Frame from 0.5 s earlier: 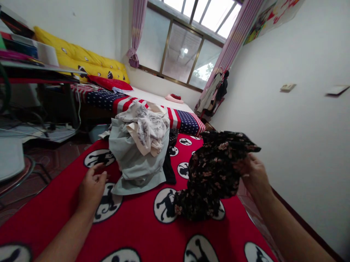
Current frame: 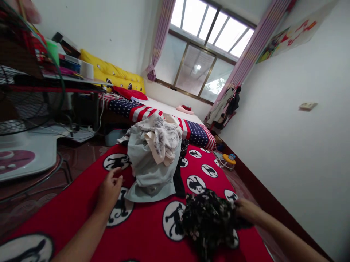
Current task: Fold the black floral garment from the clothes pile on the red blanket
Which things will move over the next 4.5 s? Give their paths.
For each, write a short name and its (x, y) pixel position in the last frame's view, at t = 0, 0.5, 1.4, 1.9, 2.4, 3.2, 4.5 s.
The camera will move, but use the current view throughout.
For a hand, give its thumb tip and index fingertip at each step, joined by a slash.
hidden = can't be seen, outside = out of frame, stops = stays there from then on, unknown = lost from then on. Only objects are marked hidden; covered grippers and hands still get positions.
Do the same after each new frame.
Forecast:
black floral garment: (209, 221) (203, 122) (140, 160) (146, 163) (142, 159) stops
white patterned garment: (161, 137) (161, 137) (161, 137) (161, 137) (157, 149) (166, 151) (163, 157)
pale grey-green garment: (152, 173) (152, 173) (152, 173) (152, 173) (152, 173) (152, 173) (171, 174)
plain black garment: (179, 182) (179, 182) (179, 182) (179, 182) (179, 182) (182, 177) (189, 161)
left hand: (123, 176)/(121, 168) (122, 175)/(121, 168) (117, 170)/(114, 162) (172, 127)/(172, 115) (160, 131)/(158, 126) (173, 153)/(172, 141) (164, 183)/(169, 170)
right hand: (237, 215)/(236, 213) (216, 102)/(214, 99) (160, 195)/(154, 188) (177, 189)/(175, 189) (174, 191)/(171, 191) (176, 195)/(173, 188) (187, 170)/(193, 164)

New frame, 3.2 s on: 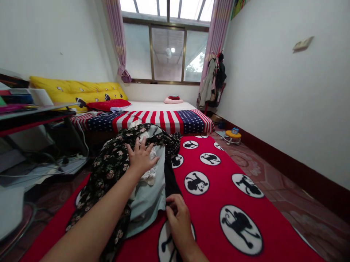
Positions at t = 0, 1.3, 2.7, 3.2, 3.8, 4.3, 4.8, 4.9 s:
black floral garment: (108, 178) (108, 178) (108, 178) (107, 190) (141, 239) (156, 258) (173, 261) outside
white patterned garment: (148, 159) (145, 168) (121, 162) stops
pale grey-green garment: (148, 200) (155, 188) (148, 177) stops
plain black garment: (172, 186) (180, 159) (180, 169) stops
left hand: (158, 158)/(154, 144) (156, 198)/(157, 181) (119, 241)/(131, 236) (89, 213)/(85, 208) outside (123, 256)/(118, 232) outside/(131, 249) outside/(136, 261)
right hand: (171, 209)/(166, 203) (183, 168)/(189, 159) (181, 192)/(186, 180) (181, 192)/(186, 180) (194, 188)/(188, 183) (183, 204)/(190, 184) (238, 204)/(239, 199) (245, 207)/(247, 199)

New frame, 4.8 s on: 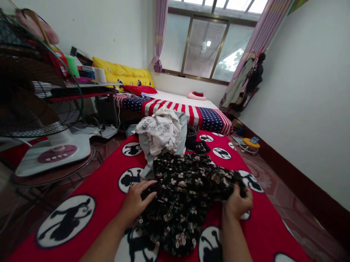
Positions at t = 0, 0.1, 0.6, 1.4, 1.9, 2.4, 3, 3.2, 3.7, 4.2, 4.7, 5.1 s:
black floral garment: (183, 196) (186, 198) (181, 200) (179, 196) (188, 205) (196, 206) (199, 207) (195, 210) (197, 199) (217, 191) (218, 176) (218, 176)
white patterned garment: (160, 131) (160, 131) (160, 131) (160, 131) (160, 131) (160, 131) (160, 131) (160, 131) (160, 131) (160, 131) (160, 131) (157, 125)
pale grey-green garment: (176, 144) (176, 144) (176, 144) (175, 141) (167, 155) (167, 155) (167, 155) (167, 155) (167, 155) (167, 155) (163, 157) (166, 151)
left hand: (155, 191)/(157, 183) (158, 195)/(160, 190) (152, 175)/(159, 172) (154, 162)/(158, 155) (169, 201)/(175, 186) (167, 220)/(181, 209) (168, 210)/(175, 195) (163, 202)/(170, 194) (169, 206)/(172, 201) (152, 175)/(152, 163) (153, 169)/(156, 165) (152, 170)/(156, 166)
right hand: (238, 182)/(239, 181) (242, 185)/(246, 182) (193, 181)/(195, 172) (196, 182)/(194, 176) (242, 184)/(240, 184) (199, 182)/(200, 173) (249, 164)/(258, 158) (207, 197)/(205, 192) (185, 215)/(182, 215) (239, 201)/(244, 199) (165, 151)/(174, 135) (157, 144)/(158, 128)

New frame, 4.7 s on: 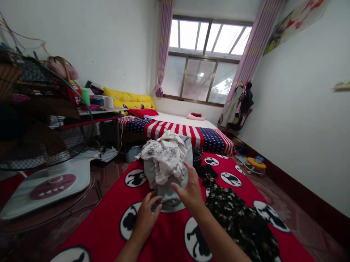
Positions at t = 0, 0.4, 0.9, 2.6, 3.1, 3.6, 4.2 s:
black floral garment: (238, 218) (238, 218) (238, 218) (238, 218) (238, 218) (238, 218) (231, 235)
white patterned garment: (166, 155) (163, 151) (168, 139) (179, 146) (188, 151) (187, 150) (190, 153)
pale grey-green garment: (172, 189) (174, 181) (194, 152) (206, 160) (206, 168) stops
right hand: (174, 183)/(183, 164) (163, 172)/(164, 154) (190, 130)/(187, 130) (181, 146)/(184, 143) (170, 155)/(169, 150) (192, 161)/(193, 155) (230, 218)/(231, 199)

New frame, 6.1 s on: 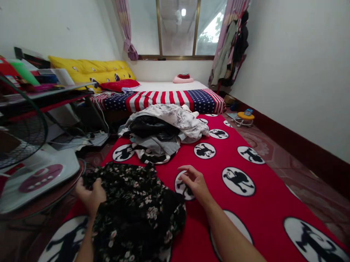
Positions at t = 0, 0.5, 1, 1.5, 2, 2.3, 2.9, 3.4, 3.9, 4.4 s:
black floral garment: (137, 207) (140, 215) (157, 214) (157, 200) (156, 188) (155, 197) (177, 192) (176, 192) (163, 195) (170, 175)
left hand: (101, 177)/(89, 173) (115, 171)/(110, 163) (146, 188)/(149, 182) (139, 170)/(140, 165) (143, 228)/(144, 200) (141, 227)/(142, 201) (139, 239)/(149, 208) (139, 241)/(151, 237) (126, 185)/(129, 182) (140, 203)/(141, 190)
right hand: (180, 176)/(178, 171) (178, 199)/(177, 202) (207, 165)/(203, 166) (203, 163)/(204, 155) (157, 222)/(152, 199) (191, 194)/(195, 195) (280, 193)/(297, 194) (185, 256)/(172, 232) (192, 187)/(191, 171) (200, 190)/(200, 179)

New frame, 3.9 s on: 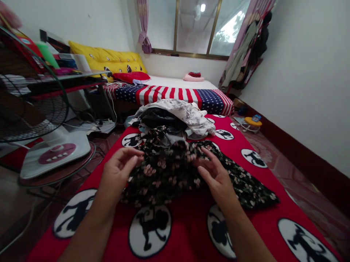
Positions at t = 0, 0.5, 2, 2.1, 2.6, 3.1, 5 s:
black floral garment: (178, 173) (178, 165) (186, 167) (186, 167) (187, 168) (186, 183) (185, 181)
left hand: (139, 166)/(140, 164) (145, 187)/(147, 176) (135, 180)/(137, 180) (131, 181)/(132, 181) (113, 177)/(113, 173) (113, 177)/(112, 171) (138, 181)/(134, 168)
right hand: (198, 176)/(198, 163) (202, 184)/(203, 174) (213, 169)/(213, 158) (205, 161)/(207, 148) (202, 154)/(199, 150) (155, 237)/(141, 224) (259, 177)/(256, 175)

